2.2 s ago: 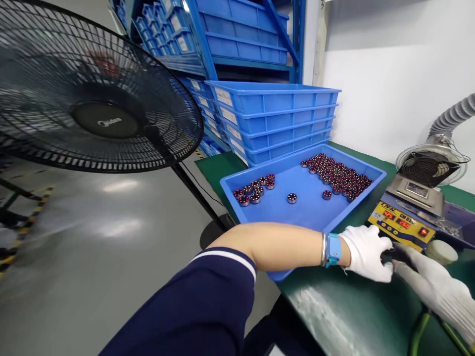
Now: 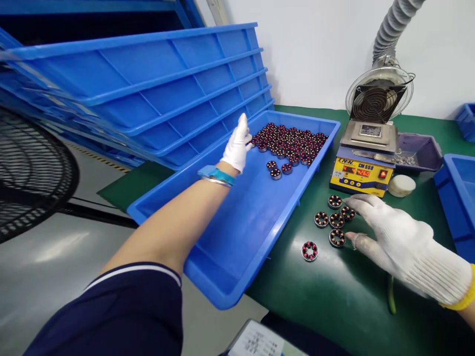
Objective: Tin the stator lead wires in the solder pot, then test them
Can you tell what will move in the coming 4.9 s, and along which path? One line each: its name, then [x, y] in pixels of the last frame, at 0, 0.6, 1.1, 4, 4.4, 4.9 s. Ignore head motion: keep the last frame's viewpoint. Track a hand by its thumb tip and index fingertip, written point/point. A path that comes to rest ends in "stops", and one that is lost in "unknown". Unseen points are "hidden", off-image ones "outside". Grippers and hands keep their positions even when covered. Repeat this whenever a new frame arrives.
handful of wound stators: [279, 169] [292, 162] [292, 169] [366, 271] [352, 262] [352, 262]
left hand: [256, 129]/[249, 123] [301, 167]/[295, 156] [303, 176]/[291, 161] [381, 295]/[371, 266] [371, 283]/[371, 239] [301, 179]/[282, 148]
right hand: [356, 230]/[347, 203] [355, 228]/[345, 203] [353, 227]/[346, 202] [364, 206]/[364, 187] [360, 210]/[358, 190] [367, 196]/[368, 177]

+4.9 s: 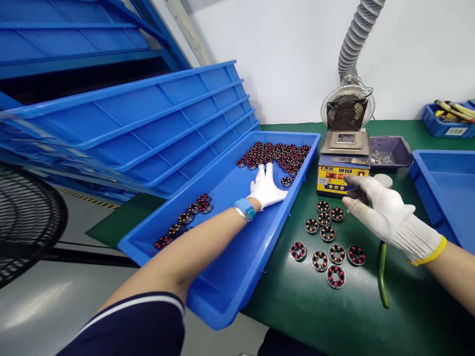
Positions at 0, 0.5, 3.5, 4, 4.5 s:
left hand: [292, 191]/[269, 164] [297, 182]/[290, 163] [368, 302]/[350, 259] [269, 207]/[261, 185] [295, 185]/[296, 169]
right hand: [346, 197]/[346, 179] [344, 199]/[345, 182] [353, 188]/[353, 174] [348, 196]/[349, 180] [351, 196]/[354, 182]

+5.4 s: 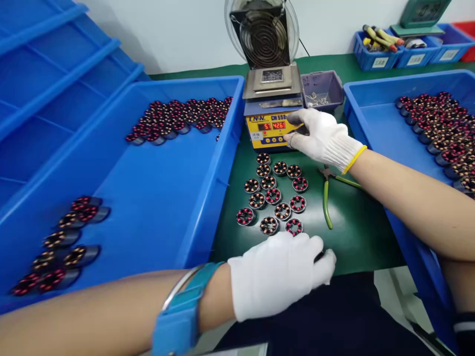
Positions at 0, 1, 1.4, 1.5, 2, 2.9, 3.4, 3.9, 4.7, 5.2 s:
copper and red wound stator: hidden [269, 167] [265, 154] [265, 155] [267, 157] [272, 149] [278, 144] [274, 143] [272, 145] [275, 142]
left hand: [318, 266]/[323, 255] [261, 144]/[273, 135] [273, 163]/[269, 145] [274, 164]/[268, 151] [276, 162]/[269, 150] [246, 133]/[259, 153] [263, 153]/[260, 142] [275, 174]/[272, 164] [274, 160]/[262, 157] [270, 167]/[264, 154]
right hand: [286, 139]/[288, 122] [275, 167]/[256, 130] [272, 161]/[264, 136] [276, 162]/[284, 157] [275, 159]/[262, 140] [273, 151]/[273, 135] [276, 145]/[275, 137] [274, 144]/[277, 138] [274, 148]/[278, 147] [275, 142]/[279, 141]

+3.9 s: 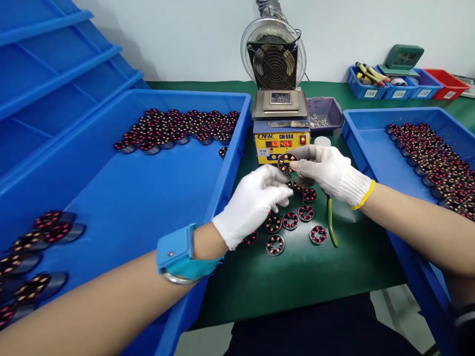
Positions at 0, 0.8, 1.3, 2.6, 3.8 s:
copper and red wound stator: [286, 162] [286, 164] [288, 162] [286, 163] [300, 97]
left hand: [291, 193]/[285, 183] [288, 179]/[276, 176] [284, 186]/[279, 173] [270, 175]/[261, 180] [293, 178]/[280, 194]
right hand: [288, 164]/[288, 157] [287, 167]/[291, 167] [289, 162]/[291, 160] [286, 166]/[290, 157] [306, 101]/[301, 86]

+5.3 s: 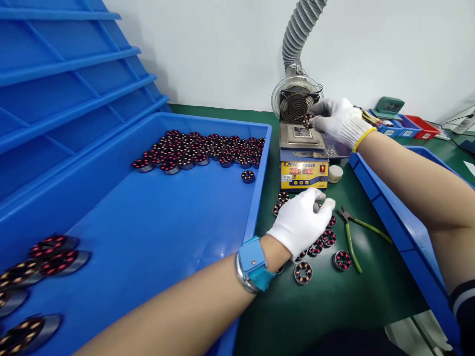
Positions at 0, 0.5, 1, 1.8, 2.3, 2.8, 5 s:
copper and red wound stator: [309, 121] [312, 171] [316, 118] [313, 110] [315, 158] [316, 112] [445, 218]
left hand: [330, 202]/[325, 205] [317, 184]/[313, 184] [325, 189]/[321, 188] [327, 193]/[323, 192] [320, 188]/[313, 183] [325, 191]/[318, 187] unknown
right hand: [311, 120]/[311, 113] [310, 177]/[306, 168] [318, 126]/[311, 114] [314, 117]/[311, 107] [314, 160]/[307, 151] [313, 114]/[315, 114] [448, 228]/[447, 222]

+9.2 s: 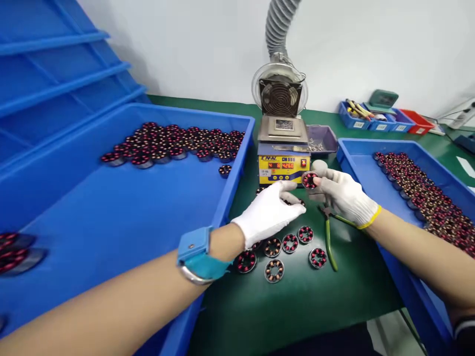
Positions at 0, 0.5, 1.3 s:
left hand: [305, 207]/[298, 188] [316, 211]/[304, 210] [270, 166]/[277, 178]

